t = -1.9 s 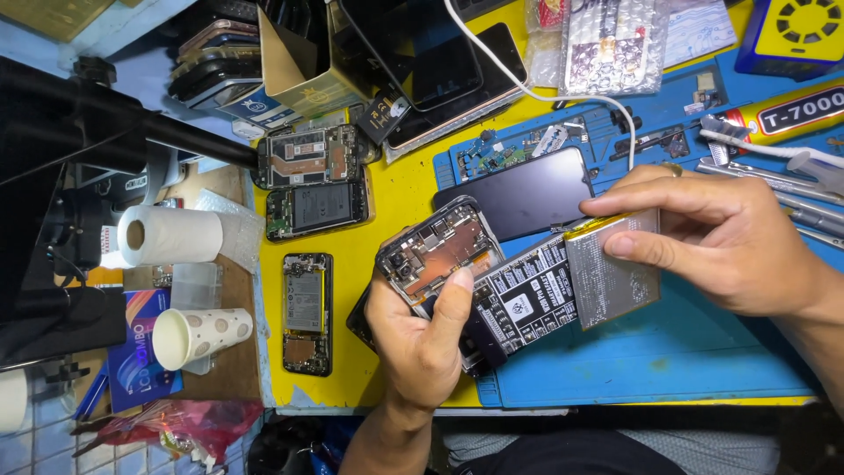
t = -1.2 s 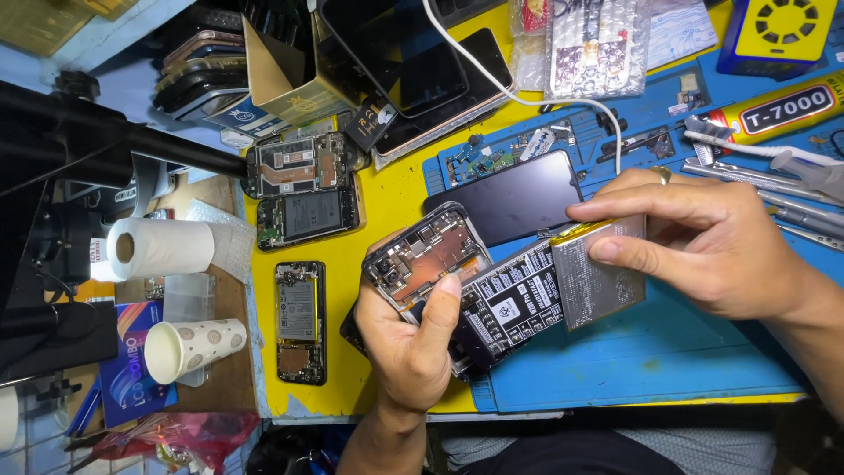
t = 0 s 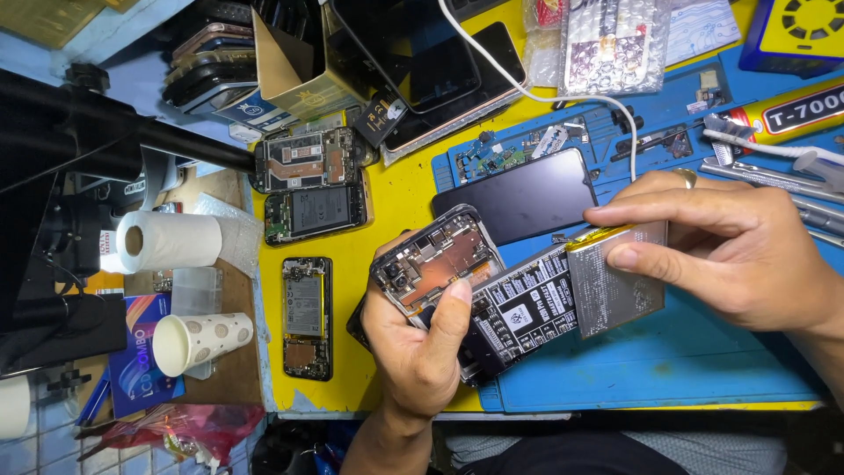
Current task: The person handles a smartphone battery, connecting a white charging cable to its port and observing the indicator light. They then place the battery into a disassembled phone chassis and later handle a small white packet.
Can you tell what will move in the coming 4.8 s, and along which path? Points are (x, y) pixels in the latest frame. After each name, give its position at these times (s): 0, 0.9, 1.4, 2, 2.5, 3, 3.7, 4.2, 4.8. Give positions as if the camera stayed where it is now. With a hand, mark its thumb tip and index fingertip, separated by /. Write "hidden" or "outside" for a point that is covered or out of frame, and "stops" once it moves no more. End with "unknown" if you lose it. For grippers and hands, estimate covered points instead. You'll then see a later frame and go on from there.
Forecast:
silver phone battery: (616, 280) (632, 295) (635, 298) (638, 299) (637, 297) (641, 284) (594, 279) (573, 289) (557, 280)
black battery charging board: (520, 315) (526, 322) (525, 325) (520, 324) (522, 320) (520, 298) (499, 295) (488, 296) (476, 299)
phone chassis with empty battery bay: (438, 272) (442, 277) (444, 278) (445, 278) (443, 272) (450, 244) (448, 247) (442, 247) (423, 257)
left hand: (461, 288)/(447, 245) (463, 296)/(463, 266) (461, 298)/(465, 271) (462, 297)/(452, 251) (461, 293)/(462, 269) (464, 261)/(478, 228) (496, 290)/(463, 217) (488, 286)/(457, 220) (467, 292)/(435, 233)
right hand: (619, 259)/(599, 218) (630, 278)/(618, 225) (631, 276)/(619, 224) (642, 279)/(622, 230) (635, 276)/(625, 226) (645, 266)/(645, 215) (601, 250)/(589, 203) (526, 272)/(425, 198) (571, 269)/(563, 220)

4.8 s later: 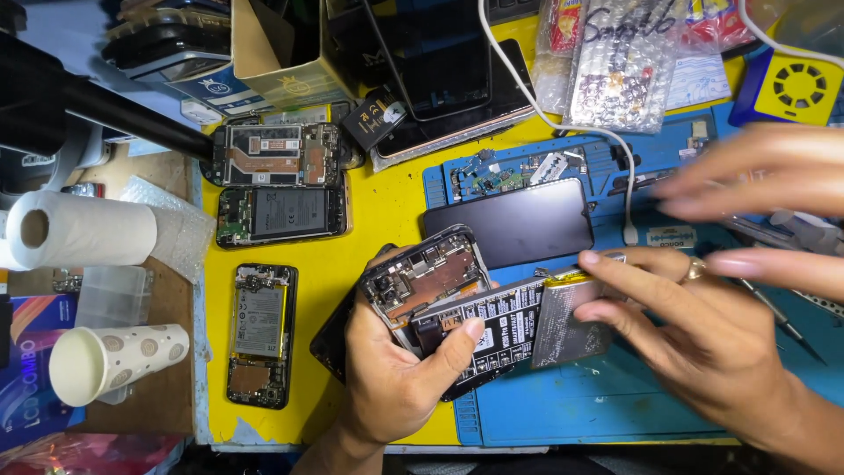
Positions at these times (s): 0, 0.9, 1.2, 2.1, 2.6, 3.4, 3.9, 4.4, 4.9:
silver phone battery: (575, 321) (636, 328) (677, 323) (704, 398) (687, 391) (697, 337) (673, 352) (613, 349) (604, 353)
black battery charging board: (485, 336) (506, 338) (517, 339) (520, 346) (533, 371) (546, 302) (573, 333) (511, 338) (518, 352)
phone chassis with empty battery bay: (427, 285) (406, 292) (400, 292) (415, 301) (407, 333) (368, 328) (361, 319) stops
left hand: (475, 328)/(440, 258) (465, 338)/(463, 279) (461, 339)/(454, 278) (477, 348)/(473, 297) (376, 301)/(425, 279) (396, 292)/(363, 247) (601, 325)/(591, 287) (511, 318)/(527, 286) (523, 346)/(551, 317)
right hand: (587, 309)/(589, 259) (662, 309)/(696, 272) (742, 276)/(743, 255) (641, 325)/(629, 294) (679, 319)/(634, 286) (641, 249)/(638, 245) (620, 289)/(617, 281) (590, 325)/(576, 304) (580, 340)/(579, 322)

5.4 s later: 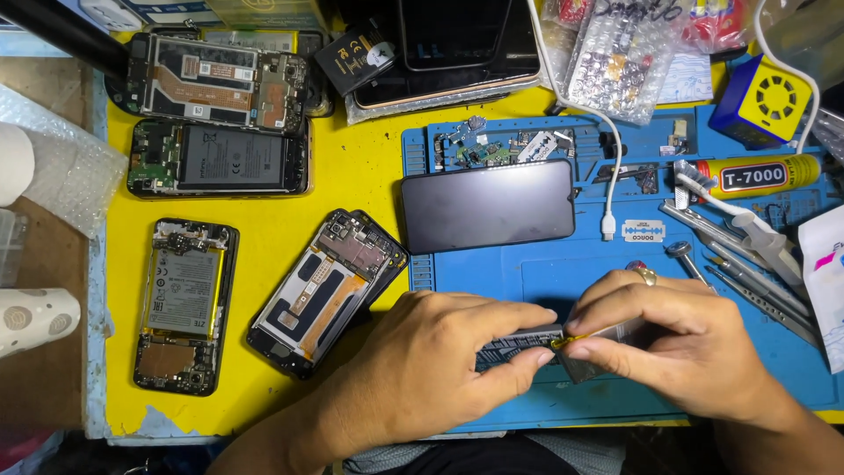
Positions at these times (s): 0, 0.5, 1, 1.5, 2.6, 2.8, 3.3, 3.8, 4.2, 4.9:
silver phone battery: (600, 347) (562, 353) hidden hidden (566, 371) (559, 369) (570, 351) (596, 334) (618, 266) (567, 294)
black battery charging board: (514, 347) (545, 343) (544, 353) (544, 365) (544, 368) (544, 362) (494, 347) (491, 365) (523, 224) (514, 194)
left hand: (543, 358)/(552, 317) (538, 359)/(547, 322) (542, 373)/(544, 333) (539, 364)/(541, 339) (535, 374)/(551, 349) (534, 370)/(549, 342) (537, 337)/(548, 324) (541, 254)/(552, 241) (590, 312)/(563, 237) (536, 279)/(502, 208)
right hand: (574, 357)/(578, 336) (572, 367)/(577, 349) (572, 377)/(570, 356) (566, 384)/(568, 362) (567, 390)/(568, 362) (564, 381)/(570, 359) (549, 356)/(542, 313) (581, 275)/(579, 265) (642, 190)/(629, 202) (630, 242)/(614, 222)

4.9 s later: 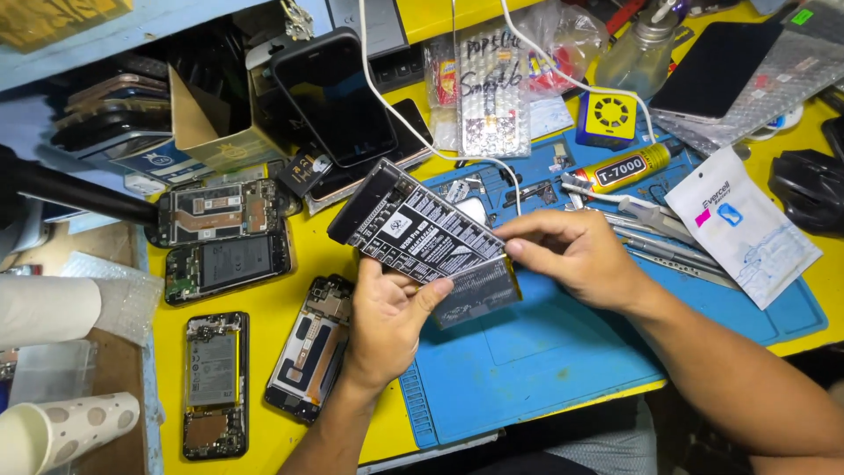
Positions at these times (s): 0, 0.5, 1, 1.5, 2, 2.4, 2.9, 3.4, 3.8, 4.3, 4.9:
silver phone battery: (475, 292) (463, 297) (459, 305) (461, 314) (450, 371) (422, 338) (362, 274) (352, 272) (347, 276) (349, 280) (351, 273)
black battery charging board: (415, 231) (416, 233) (442, 263) (466, 281) (455, 292) (476, 270) (441, 237) (440, 234) (451, 246) (455, 240) (451, 228)
white charging cable: (455, 157) (455, 157) (442, 169) (463, 134) (431, 154) (434, 152) (448, 140) (462, 147) (550, 128) (580, 121) (553, 110)
left hand: (449, 286)/(414, 243) (435, 288)/(412, 245) (444, 314)/(439, 283) (448, 320)/(442, 287) (446, 342)/(453, 281) (433, 315)/(409, 226) (365, 245)/(344, 219) (375, 252)/(338, 223) (363, 265)/(324, 230) (362, 266)/(316, 234) (370, 260)/(326, 231)
right hand: (504, 242)/(491, 231) (503, 267)/(484, 251) (530, 234)/(544, 229) (541, 254)/(548, 236) (499, 226)/(511, 233) (503, 226)/(504, 227) (496, 216)/(495, 214) (512, 231)/(507, 223) (573, 241)/(583, 239) (564, 231)/(573, 227) (552, 211)/(563, 208)

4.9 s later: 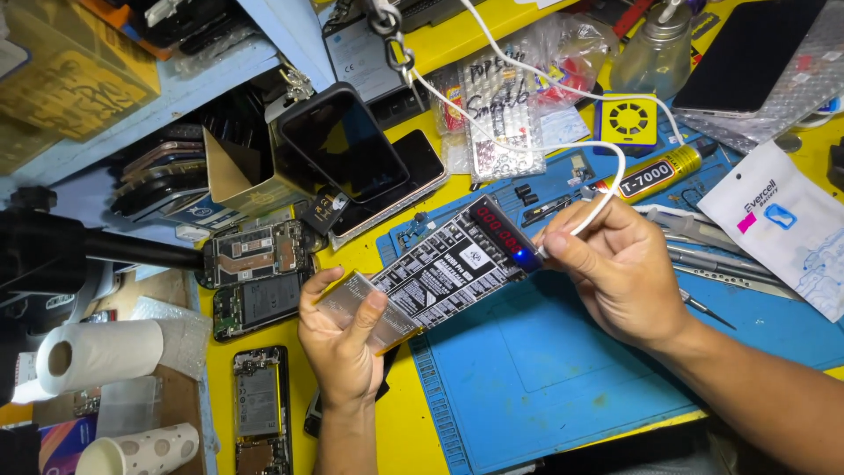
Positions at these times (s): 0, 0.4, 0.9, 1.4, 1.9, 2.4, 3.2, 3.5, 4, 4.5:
silver phone battery: (363, 313) (379, 303) (395, 302) (414, 290) (437, 268) (415, 279) (375, 315) (306, 349) (162, 340) (176, 331)
black battery charging board: (454, 264) (467, 242) (484, 223) (501, 212) (521, 183) (511, 180) (481, 226) (425, 269) (279, 272) (286, 272)
white charging cable: (534, 148) (487, 155) (480, 151) (480, 151) (480, 151) (480, 151) (480, 151) (450, 219) (387, 205) (385, 215)
left hand: (379, 299)/(337, 274) (388, 283)/(360, 254) (405, 282)/(373, 258) (423, 267)/(400, 253) (390, 289)/(407, 272) (418, 274)/(408, 250) (392, 305)/(369, 277) (324, 345)/(307, 312) (192, 325)/(178, 307) (201, 322)/(185, 304)
right hand: (554, 241)/(564, 237) (527, 224)/(519, 210) (471, 308)/(465, 256) (456, 294)/(465, 256) (485, 267)/(489, 236) (454, 284)/(465, 237) (443, 323)/(440, 295) (457, 291)/(439, 266) (329, 290)/(326, 269) (330, 289)/(318, 295)

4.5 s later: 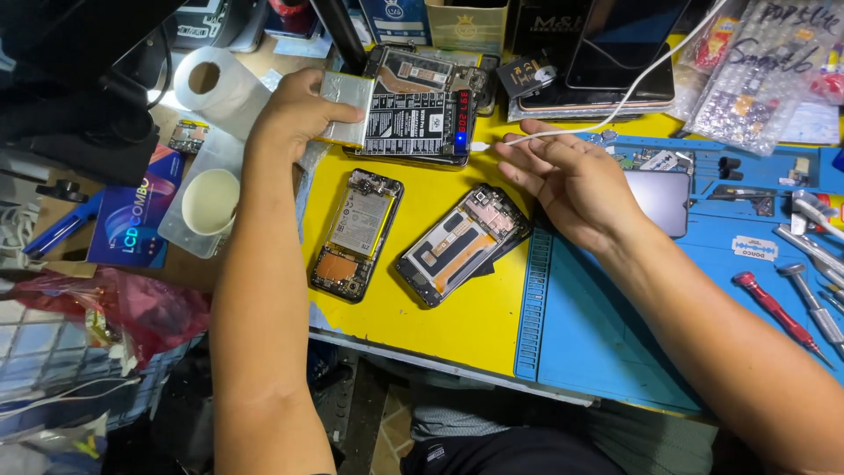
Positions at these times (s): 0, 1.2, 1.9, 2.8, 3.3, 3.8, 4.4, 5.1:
silver phone battery: (343, 110) (364, 115) stops
black battery charging board: (417, 125) (400, 129) stops
phone chassis with empty battery bay: (460, 244) (476, 237) (595, 243) (588, 314) (604, 323) stops
white Evercell battery packet: outside outside outside outside outside outside (662, 216) (632, 241)
left hand: (361, 117)/(349, 92) (500, 259)/(472, 195) (664, 249)/(595, 145) (620, 353)/(623, 348) (679, 265)/(674, 257) (670, 233)/(666, 234) (645, 228)/(656, 213) (631, 213)/(631, 201)
right hand: (531, 148)/(519, 146) (839, 165)/(832, 160) (615, 293)/(625, 240) (639, 296)/(623, 282) outside outside (785, 188)/(841, 105) (751, 245)/(733, 237)

